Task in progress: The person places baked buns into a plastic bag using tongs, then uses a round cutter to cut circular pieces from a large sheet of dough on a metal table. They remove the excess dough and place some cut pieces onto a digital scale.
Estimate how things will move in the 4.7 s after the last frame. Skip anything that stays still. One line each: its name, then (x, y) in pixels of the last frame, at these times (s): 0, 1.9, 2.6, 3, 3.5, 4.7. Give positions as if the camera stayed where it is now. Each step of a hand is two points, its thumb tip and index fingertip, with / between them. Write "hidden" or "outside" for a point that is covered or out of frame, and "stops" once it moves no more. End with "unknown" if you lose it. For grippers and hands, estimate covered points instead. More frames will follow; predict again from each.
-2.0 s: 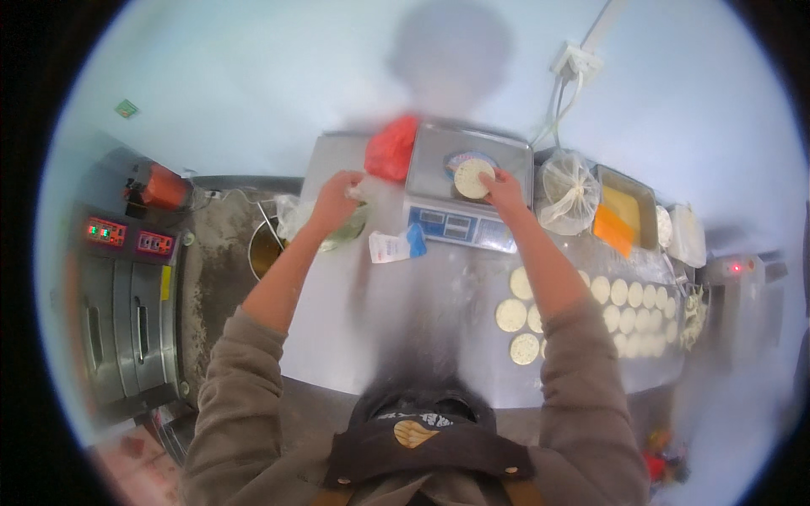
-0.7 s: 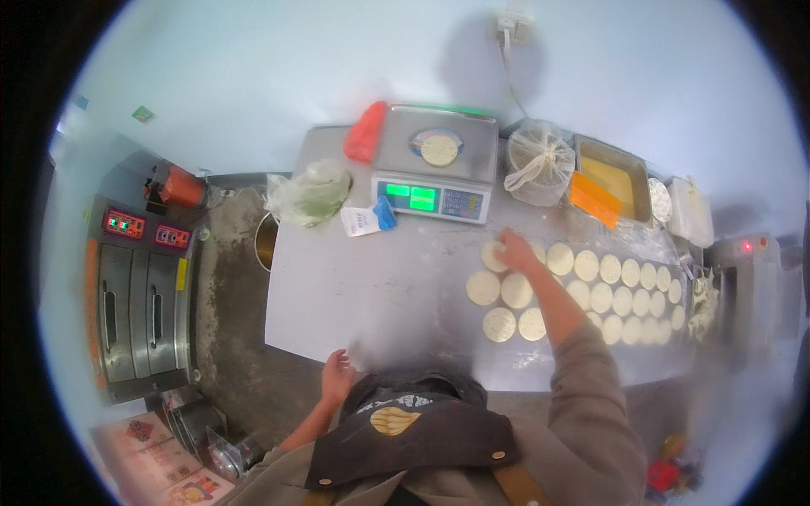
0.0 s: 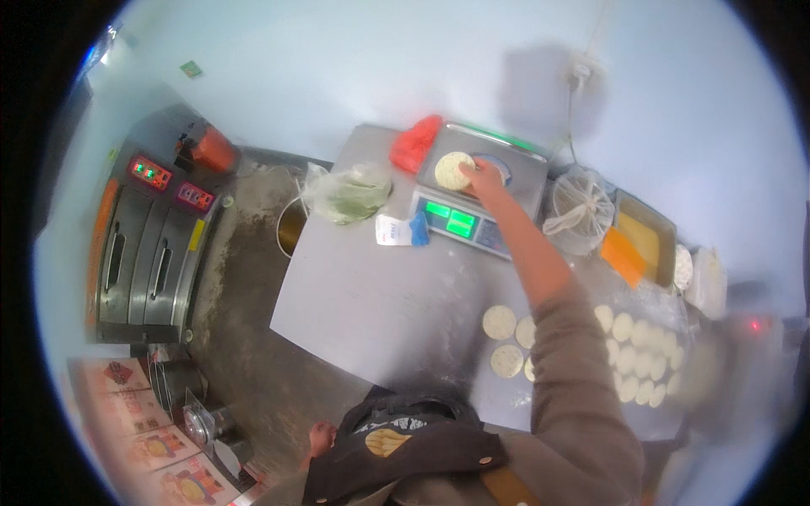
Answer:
round dough disc: (453, 171) (733, 395) stops
left hand: (332, 422)/(330, 419) (382, 209)/(380, 208) (430, 368)/(433, 360) (472, 462)/(473, 461) outside outside
right hand: (459, 165)/(458, 162) (400, 481)/(402, 480) (376, 485)/(378, 483) outside outside unknown

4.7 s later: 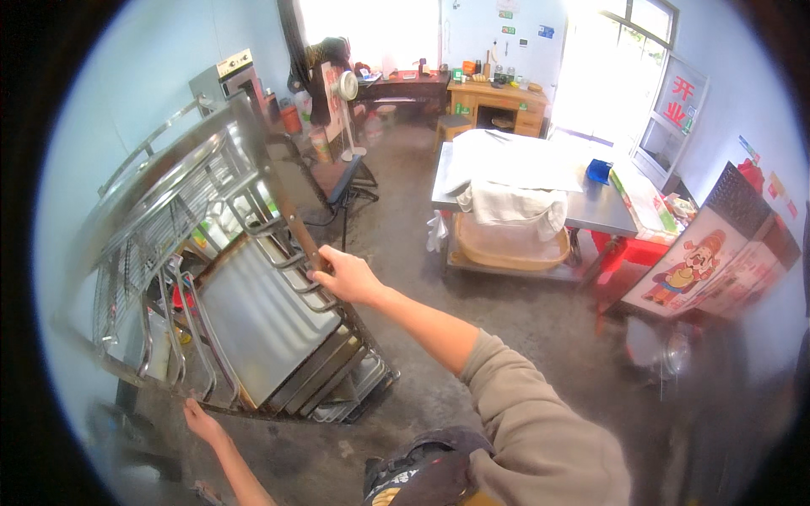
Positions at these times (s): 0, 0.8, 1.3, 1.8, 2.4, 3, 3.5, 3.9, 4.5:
wheeled metal tray rack: (247, 291) (279, 276) (263, 253) (263, 253) (263, 253) hidden hidden hidden hidden
metal baking tray with browned rim: (263, 316) (287, 297) (329, 368) (421, 477) outside hidden hidden hidden hidden
left hand: (187, 399)/(189, 394) (205, 364)/(211, 364) (225, 382)/(212, 382) outside unknown
right hand: (313, 276)/(322, 261) (327, 338)/(342, 349) (393, 429)/(390, 428) outside outside unknown

